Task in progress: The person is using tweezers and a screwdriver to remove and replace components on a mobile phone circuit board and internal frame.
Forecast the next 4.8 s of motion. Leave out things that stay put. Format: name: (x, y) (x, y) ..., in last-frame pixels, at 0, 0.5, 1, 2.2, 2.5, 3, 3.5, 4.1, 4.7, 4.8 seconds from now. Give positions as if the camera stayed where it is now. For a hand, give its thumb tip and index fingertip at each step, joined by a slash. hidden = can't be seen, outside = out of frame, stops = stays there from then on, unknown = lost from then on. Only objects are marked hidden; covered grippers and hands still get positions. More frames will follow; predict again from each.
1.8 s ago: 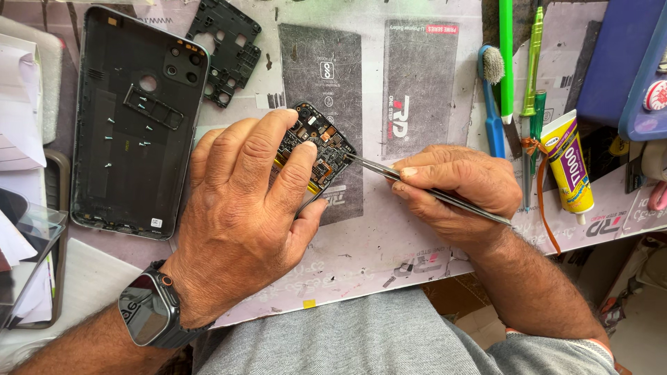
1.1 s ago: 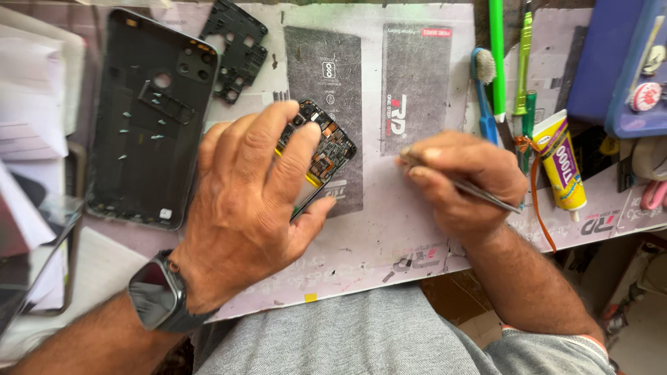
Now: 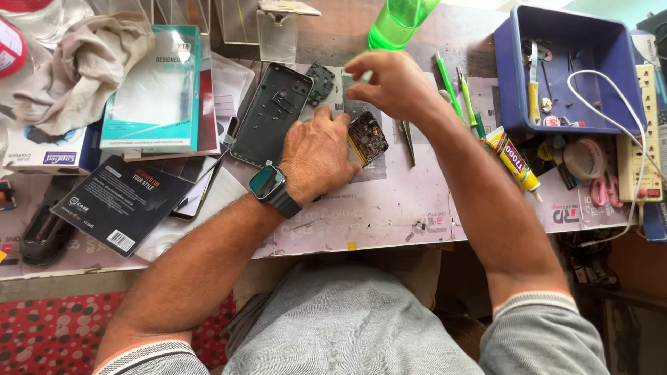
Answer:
black plastic motherboard cover: (320, 83) (325, 81) (357, 77) (367, 122) (369, 128) (372, 111) (378, 116) (371, 120) (370, 128) (370, 130)
left hand: (356, 171)/(341, 127) (362, 174)/(344, 129) (366, 121)/(339, 93) (342, 125)/(344, 107) (337, 117)/(349, 114) (350, 128)/(348, 122) (351, 129)/(354, 129) (343, 123)/(348, 119) (347, 127)/(352, 117) (346, 126)/(353, 116)
right hand: (351, 96)/(349, 69) (332, 95)/(331, 56) (372, 84)/(381, 75) (371, 146)/(383, 100) (376, 149)/(377, 107) (382, 135)/(396, 93) (395, 117)/(397, 98) (389, 130)/(386, 96) (384, 130)/(387, 116) (384, 133)/(387, 119)

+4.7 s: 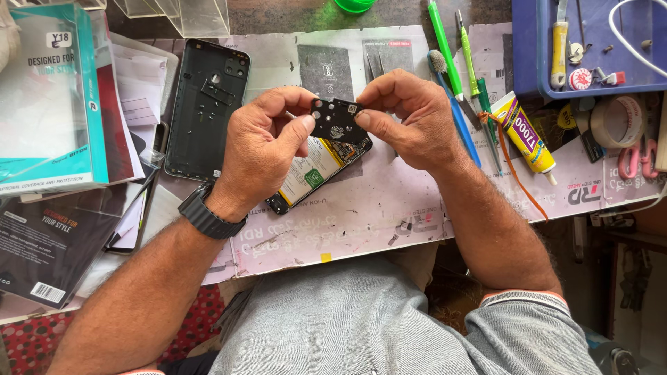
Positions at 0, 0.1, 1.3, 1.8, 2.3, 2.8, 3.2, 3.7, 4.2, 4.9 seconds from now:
black plastic motherboard cover: (339, 120) (340, 122) (339, 118) (343, 127) (342, 123) (340, 115) (340, 118) (347, 135) (335, 126) (340, 125)
left hand: (311, 121)/(316, 108) (310, 120)/(318, 106) (316, 137)/(316, 97) (316, 128)/(318, 107) (324, 138)/(324, 129) (322, 136)/(321, 125) (324, 132)/(323, 122) (317, 135)/(316, 100) (310, 129)/(305, 96) (310, 120)/(321, 104)
right hand: (359, 119)/(362, 100) (360, 122)/(362, 104) (358, 135)/(352, 81) (364, 125)/(355, 98) (357, 129)/(360, 88) (363, 118)/(353, 88) (357, 127)/(355, 109) (357, 143)/(359, 136) (366, 123)/(354, 96) (358, 131)/(361, 129)

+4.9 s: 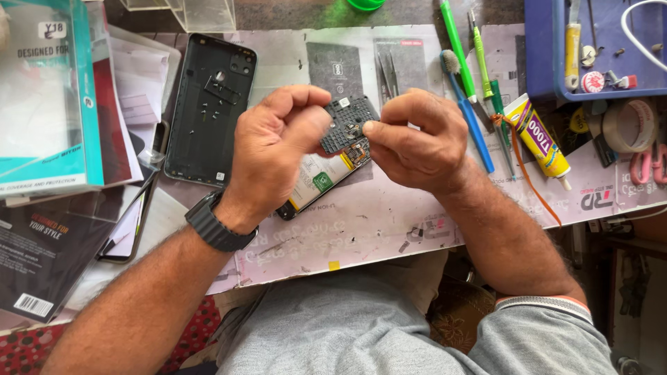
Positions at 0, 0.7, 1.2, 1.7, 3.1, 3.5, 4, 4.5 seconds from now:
opened phone with exposed battery: (323, 174) (323, 174) (319, 156) (322, 154) (323, 141) (329, 147) (331, 156) (334, 155)
black plastic motherboard cover: (347, 124) (347, 124) (380, 99) (350, 134) (348, 130) (352, 127) (352, 129) (362, 123)
left hand: (317, 118)/(328, 102) (320, 113)/(325, 88) (332, 166)/(315, 114) (335, 177)/(321, 108) (336, 175)/(325, 91) (332, 180)/(323, 92) (332, 180)/(321, 88) (348, 163)/(323, 101)
right hand: (365, 129)/(368, 127) (359, 148)/(358, 99) (383, 131)/(399, 86) (351, 167)/(373, 132) (351, 162)/(368, 125) (349, 152)/(370, 120) (346, 149)/(374, 115) (354, 150)/(358, 122)

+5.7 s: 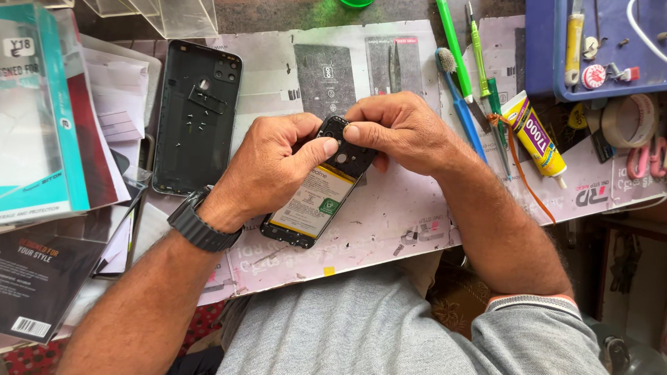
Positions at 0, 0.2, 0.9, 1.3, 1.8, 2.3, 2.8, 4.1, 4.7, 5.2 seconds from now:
opened phone with exposed battery: (319, 185) (319, 185) (323, 190) (320, 181) (319, 178) (322, 173) (324, 184) (318, 176) (332, 159) (332, 156)
black plastic motherboard cover: (346, 148) (345, 148) (354, 158) (341, 142) (339, 140) (345, 133) (350, 141) (345, 131) (347, 131) (356, 142)
left hand: (332, 144)/(328, 154) (334, 146)/(329, 157) (338, 151)/(337, 155) (335, 146)/(334, 146) (334, 145)/(330, 145) (330, 143)/(334, 143) (333, 146)/(327, 157) (327, 137)/(324, 127) (348, 179)/(335, 135) (347, 180)/(349, 128)
right hand: (348, 130)/(344, 138) (348, 133)/(346, 140) (344, 137)/(345, 142) (364, 147)/(346, 134) (358, 150)/(349, 139) (355, 146)/(350, 130) (341, 159)/(340, 139) (352, 152)/(339, 127) (344, 150)/(355, 122) (367, 110)/(373, 101)

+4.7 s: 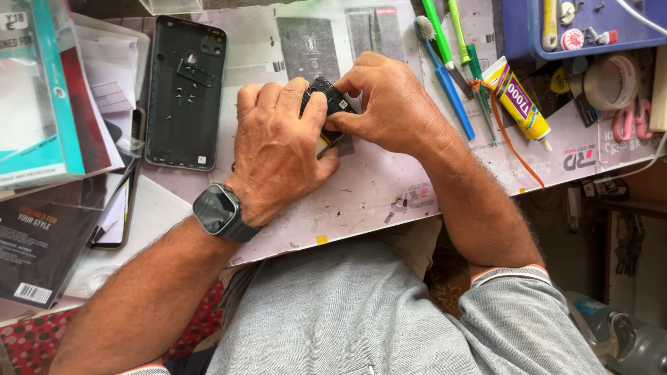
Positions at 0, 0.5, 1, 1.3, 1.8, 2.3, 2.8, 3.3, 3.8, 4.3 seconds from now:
opened phone with exposed battery: (318, 130) (314, 127) (317, 133) (316, 124) (316, 126) (319, 121) (311, 120) (301, 123) (308, 131) (305, 130)
black plastic motherboard cover: (330, 102) (339, 112) (342, 112) (344, 112) (344, 112) (343, 106) (336, 106) (335, 107) (340, 120) (340, 119)
lime-green precision screwdriver: (457, 27) (457, 27) (457, 27) (457, 27) (457, 27) (401, 36) (329, 46) (403, 23) (335, 51) (343, 57)
left hand: (334, 149)/(318, 105) (333, 151)/(331, 97) (332, 152)/(334, 97) (333, 150)/(333, 94) (334, 151)/(331, 101) (337, 148)/(327, 107) (331, 150)/(321, 108) (320, 140)/(317, 124) (324, 145)/(322, 127) (328, 152)/(323, 125)
right hand: (329, 123)/(338, 95) (346, 76)/(350, 66) (323, 100)/(332, 93) (373, 49)/(381, 47) (419, 24)/(426, 19) outside (340, 64)/(331, 34) (381, 17)/outside (321, 37)/(323, 28) (327, 50)/(333, 37)

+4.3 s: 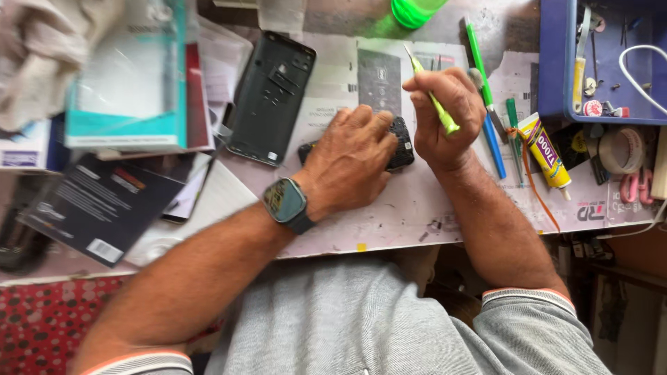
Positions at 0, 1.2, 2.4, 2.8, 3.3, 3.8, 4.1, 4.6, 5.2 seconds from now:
lime-green precision screwdriver: (432, 94) (264, 36) (453, 63) (437, 77) (429, 80) (436, 79) (440, 78) (445, 80) (446, 79)
left hand: (384, 171)/(385, 147) (377, 153)/(385, 146) (366, 99)/(348, 98) (378, 109)/(358, 104) (366, 104)/(359, 104) (367, 101)/(360, 107) (371, 102)/(369, 102) (375, 108)/(374, 102) (378, 111)/(376, 104)
right hand: (413, 86)/(422, 77) (275, 55)/(278, 13) (451, 67)/(495, 32) (433, 85)/(475, 52) (426, 90)/(466, 53) (430, 90)/(472, 49) (433, 87)/(476, 47) (439, 88)/(481, 51) (437, 89)/(482, 52)

